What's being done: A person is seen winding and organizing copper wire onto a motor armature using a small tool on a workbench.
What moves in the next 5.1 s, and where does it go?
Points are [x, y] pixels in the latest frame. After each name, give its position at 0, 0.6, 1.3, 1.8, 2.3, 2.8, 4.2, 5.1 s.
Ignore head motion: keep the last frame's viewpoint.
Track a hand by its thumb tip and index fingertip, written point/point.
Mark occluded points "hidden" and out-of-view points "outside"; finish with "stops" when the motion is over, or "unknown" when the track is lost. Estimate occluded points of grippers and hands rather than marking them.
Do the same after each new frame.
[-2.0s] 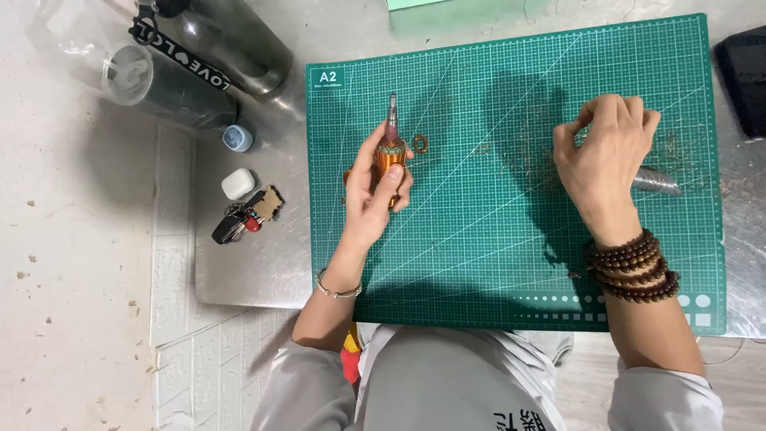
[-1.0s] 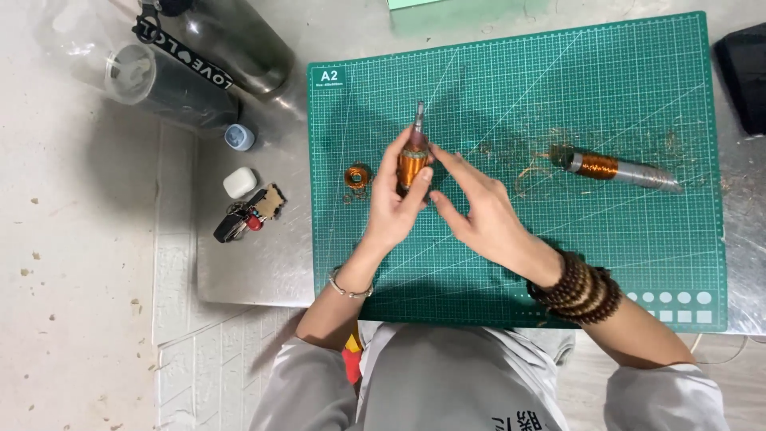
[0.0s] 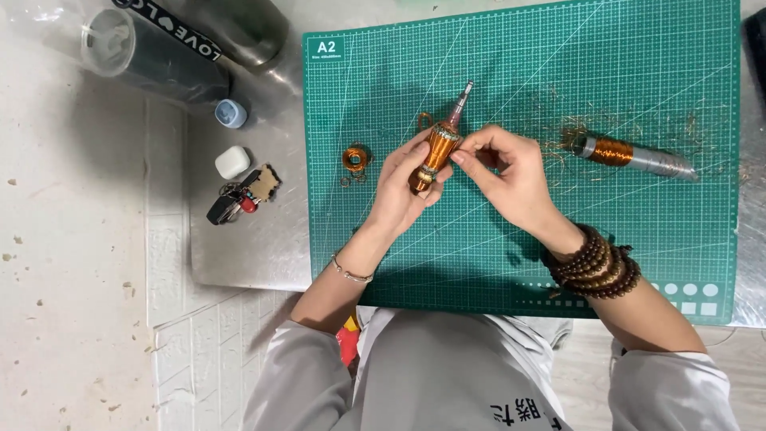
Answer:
copper-wound motor armature with pointed shaft: [442, 145] [444, 149] [451, 145] [451, 147] stops
left hand: [427, 147]/[449, 125] [442, 160]/[457, 135] [438, 150]/[456, 128] [439, 151]/[460, 132] [449, 153]/[463, 136] [441, 148]/[461, 136] [446, 157]/[467, 134] [442, 151]/[460, 133]

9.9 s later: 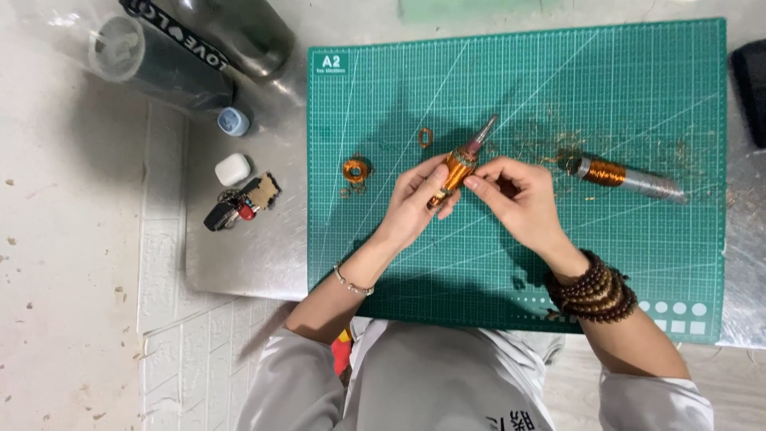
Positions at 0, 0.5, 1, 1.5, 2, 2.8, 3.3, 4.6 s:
left hand: [447, 173]/[466, 156] [448, 173]/[467, 156] [439, 166]/[463, 155] [434, 162]/[456, 149] [451, 179]/[466, 158] [449, 168]/[468, 156] [443, 165]/[463, 155] [448, 177]/[467, 159]

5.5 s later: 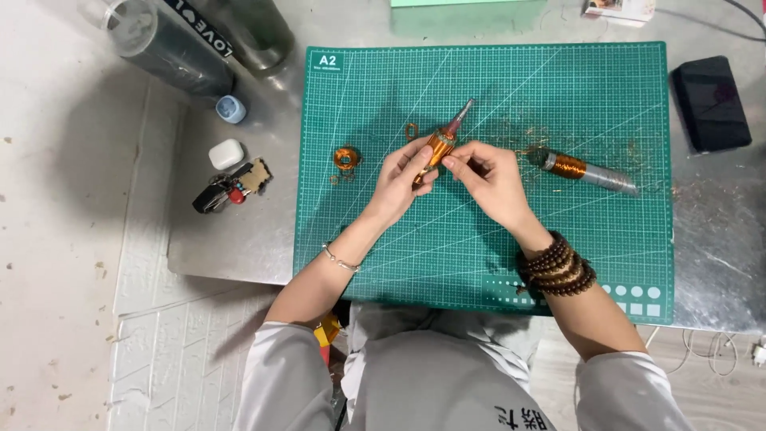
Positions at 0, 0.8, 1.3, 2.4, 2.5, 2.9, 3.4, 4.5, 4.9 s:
copper-wound motor armature with pointed shaft: [440, 146] [444, 151] [445, 149] [432, 140] [430, 139] [427, 137] [429, 139] [414, 130] [427, 136]
left hand: [432, 151]/[445, 137] [437, 154]/[451, 142] [437, 153]/[451, 143] [421, 137]/[439, 125] [420, 137]/[438, 126] [417, 136]/[436, 125] [418, 136]/[438, 128] [402, 128]/[423, 121] [415, 140]/[430, 127]
right hand: [445, 160]/[443, 164] [453, 164]/[452, 171] [454, 162]/[453, 171] [477, 163]/[477, 166] [478, 164]/[479, 167] [485, 169]/[480, 169] [488, 159]/[489, 158] [522, 151]/[521, 154] [498, 136]/[521, 97]

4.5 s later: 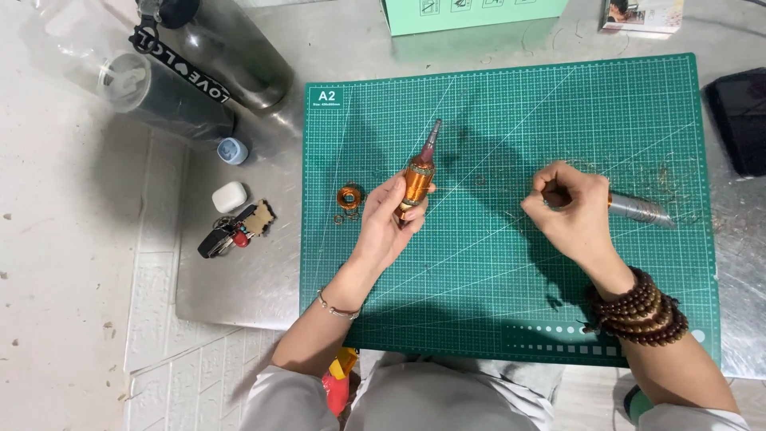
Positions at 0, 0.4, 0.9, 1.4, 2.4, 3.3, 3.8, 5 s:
copper-wound motor armature with pointed shaft: [418, 180] [432, 184] [452, 193] [453, 202] [460, 203] stops
left hand: [404, 179]/[427, 169] [419, 190]/[435, 174] [442, 202]/[456, 183] [438, 198]/[460, 186] [444, 208]/[466, 193] [446, 203]/[472, 194] [445, 203]/[469, 193] [438, 195]/[463, 202]
right hand: [537, 196]/[536, 201] [509, 190]/[534, 146] [465, 218]/[455, 204] [466, 213]/[466, 218] stops

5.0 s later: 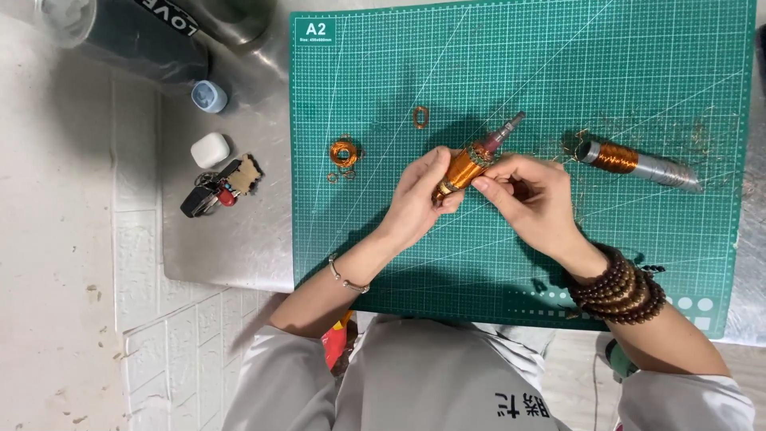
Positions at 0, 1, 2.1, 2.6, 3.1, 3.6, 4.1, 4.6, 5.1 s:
left hand: [445, 154]/[473, 161] [460, 171]/[481, 163] [466, 177]/[483, 155] [459, 170]/[475, 152] [465, 175]/[481, 155] [462, 175]/[477, 152] [469, 178]/[478, 149] [466, 178]/[474, 147] [463, 184]/[472, 151]
right hand: [475, 178]/[478, 187] [478, 177]/[480, 185] [480, 176]/[481, 187] [478, 180]/[477, 189] [484, 177]/[481, 187] [485, 187]/[484, 179] [486, 189]/[482, 183] [496, 191]/[491, 196] [507, 186]/[507, 194]

